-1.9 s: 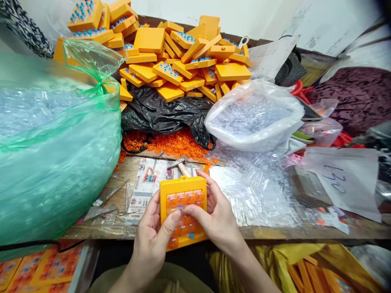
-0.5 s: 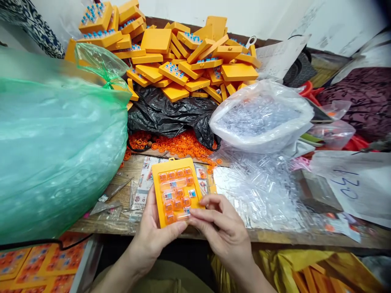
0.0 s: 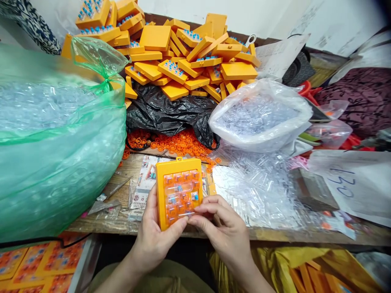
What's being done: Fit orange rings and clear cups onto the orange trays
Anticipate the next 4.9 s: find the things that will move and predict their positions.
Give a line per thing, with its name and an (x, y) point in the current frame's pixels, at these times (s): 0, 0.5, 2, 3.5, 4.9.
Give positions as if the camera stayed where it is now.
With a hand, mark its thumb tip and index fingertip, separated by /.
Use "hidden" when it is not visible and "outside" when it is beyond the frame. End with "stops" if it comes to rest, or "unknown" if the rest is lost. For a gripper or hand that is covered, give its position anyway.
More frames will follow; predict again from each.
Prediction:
orange tray with rings and clear cover: (180, 194) (176, 191) (175, 195) (134, 192) (130, 187)
orange tray with blue switches: (175, 91) (175, 91) (175, 91) (175, 91) (174, 139)
left hand: (187, 215)/(165, 181) (183, 208)/(169, 184) (185, 213)/(165, 189) (146, 211)/(134, 183) (174, 184)/(155, 160)
right hand: (190, 217)/(196, 211) (186, 208)/(189, 183) (195, 203)/(200, 192) (165, 180)/(166, 174) (172, 144)/(181, 128)

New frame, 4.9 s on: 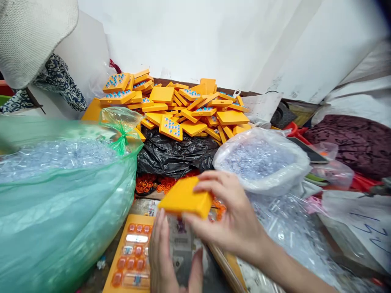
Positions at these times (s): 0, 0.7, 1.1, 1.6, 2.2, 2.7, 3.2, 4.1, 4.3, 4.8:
orange tray with blue switches: (186, 198) (195, 256) (212, 255) (207, 266) (202, 257) stops
wooden-handled hammer: (225, 265) (236, 252) (253, 269) (259, 268) (238, 263) (237, 251) (231, 249) (215, 213) stops
small blue switch: hidden hidden hidden hidden hidden hidden hidden (210, 268) (197, 241) (194, 242)
left hand: (186, 247)/(165, 216) (193, 240)/(178, 217) (217, 247)/(197, 211) (211, 256)/(230, 268) (161, 273)/(178, 255) (93, 291)/(112, 260) unknown
right hand: (186, 206)/(194, 188) (225, 249)/(220, 224) (245, 273)/(242, 261) (247, 271)/(245, 261) (226, 274)/(231, 261) (227, 252)/(230, 234) (226, 253)/(222, 235) (211, 267)/(202, 266) (203, 238)/(197, 241) (195, 237)/(193, 241)

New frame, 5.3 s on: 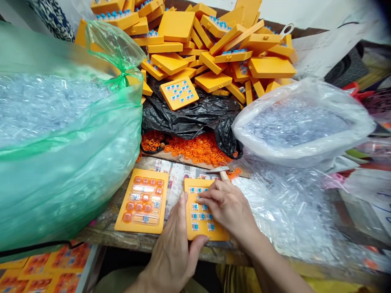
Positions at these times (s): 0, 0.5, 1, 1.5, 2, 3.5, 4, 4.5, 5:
orange tray with blue switches: (204, 210) (205, 210) (205, 210) (208, 213) (211, 219) stops
wooden-handled hammer: (224, 175) (224, 175) (224, 175) (238, 215) (238, 206) (229, 226) (233, 224) (225, 224) hidden
left hand: (197, 232)/(185, 198) (199, 232)/(186, 199) (199, 234)/(185, 197) (198, 234)/(187, 197) (178, 157)/(180, 159) (196, 194)/(201, 188) (195, 194)/(199, 170) (196, 195)/(197, 166) (225, 186)/(226, 187)
right hand: (199, 195)/(199, 198) (200, 195)/(200, 197) (200, 196)/(200, 198) (230, 200)/(226, 186) (239, 216)/(237, 193) (233, 244)/(230, 218) (235, 244)/(239, 219) (232, 243)/(229, 217) unknown

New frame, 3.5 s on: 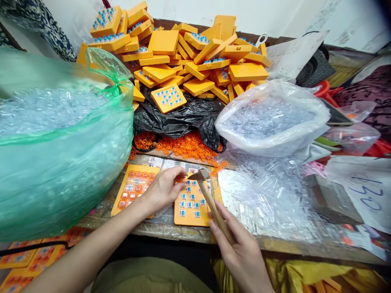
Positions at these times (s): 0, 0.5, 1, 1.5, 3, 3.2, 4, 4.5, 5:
wooden-handled hammer: (214, 210) (215, 206) (209, 208) hidden (217, 208) (217, 207) (215, 206) (242, 209) (239, 209)
left hand: (183, 183)/(187, 178) (183, 184)/(186, 163) (184, 185)/(185, 160) (210, 176)/(211, 177) (187, 182)/(199, 167) (190, 183)/(199, 165) (187, 182)/(192, 161) (217, 175)/(218, 178) (199, 169)/(204, 171)

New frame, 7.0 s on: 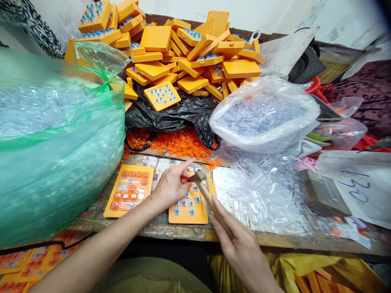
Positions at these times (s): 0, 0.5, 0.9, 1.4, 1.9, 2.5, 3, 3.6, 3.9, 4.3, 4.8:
wooden-handled hammer: (214, 208) (230, 204) (229, 203) (224, 192) (230, 205) (224, 207) (229, 204) (234, 212) (231, 216) (231, 213) (237, 212)
left hand: (189, 183)/(194, 160) (163, 151)/(168, 151) (179, 159)/(184, 157) (209, 199)/(221, 193) (196, 180)/(200, 163) (192, 180)/(198, 159) (175, 152)/(177, 155) (198, 189)/(202, 183) (195, 187)/(200, 179) (179, 162)/(182, 159) (165, 157)/(170, 160)
right hand: (216, 218)/(211, 195) (223, 208)/(231, 190) (222, 208)/(230, 190) (211, 192)/(224, 173) (227, 215)/(226, 194) (223, 218)/(220, 197) (224, 209)/(233, 192) (230, 226)/(232, 204) (230, 234)/(230, 209) (228, 224)/(230, 204) (231, 217)/(239, 200)

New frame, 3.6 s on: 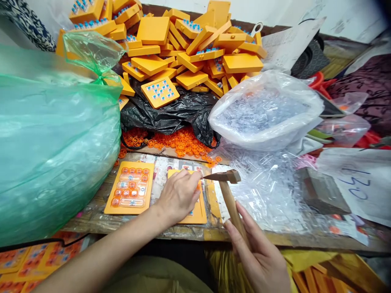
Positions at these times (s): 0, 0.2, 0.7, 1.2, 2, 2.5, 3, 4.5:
wooden-handled hammer: (233, 212) (230, 216) (230, 212) (236, 211) (214, 225) (225, 220) (231, 224) (231, 204)
left hand: (196, 189)/(200, 182) (194, 187)/(198, 178) (176, 161)/(180, 158) (163, 155)/(168, 159) (177, 186)/(183, 183) (177, 193)/(184, 190) (177, 193)/(184, 184) (158, 150)/(163, 149)
right hand: (228, 227)/(231, 203) (229, 234)/(229, 209) (227, 225)/(228, 203) (230, 218)/(238, 199) (217, 242)/(214, 216) (221, 238)/(223, 213) (229, 239)/(232, 215) (225, 211)/(233, 191)

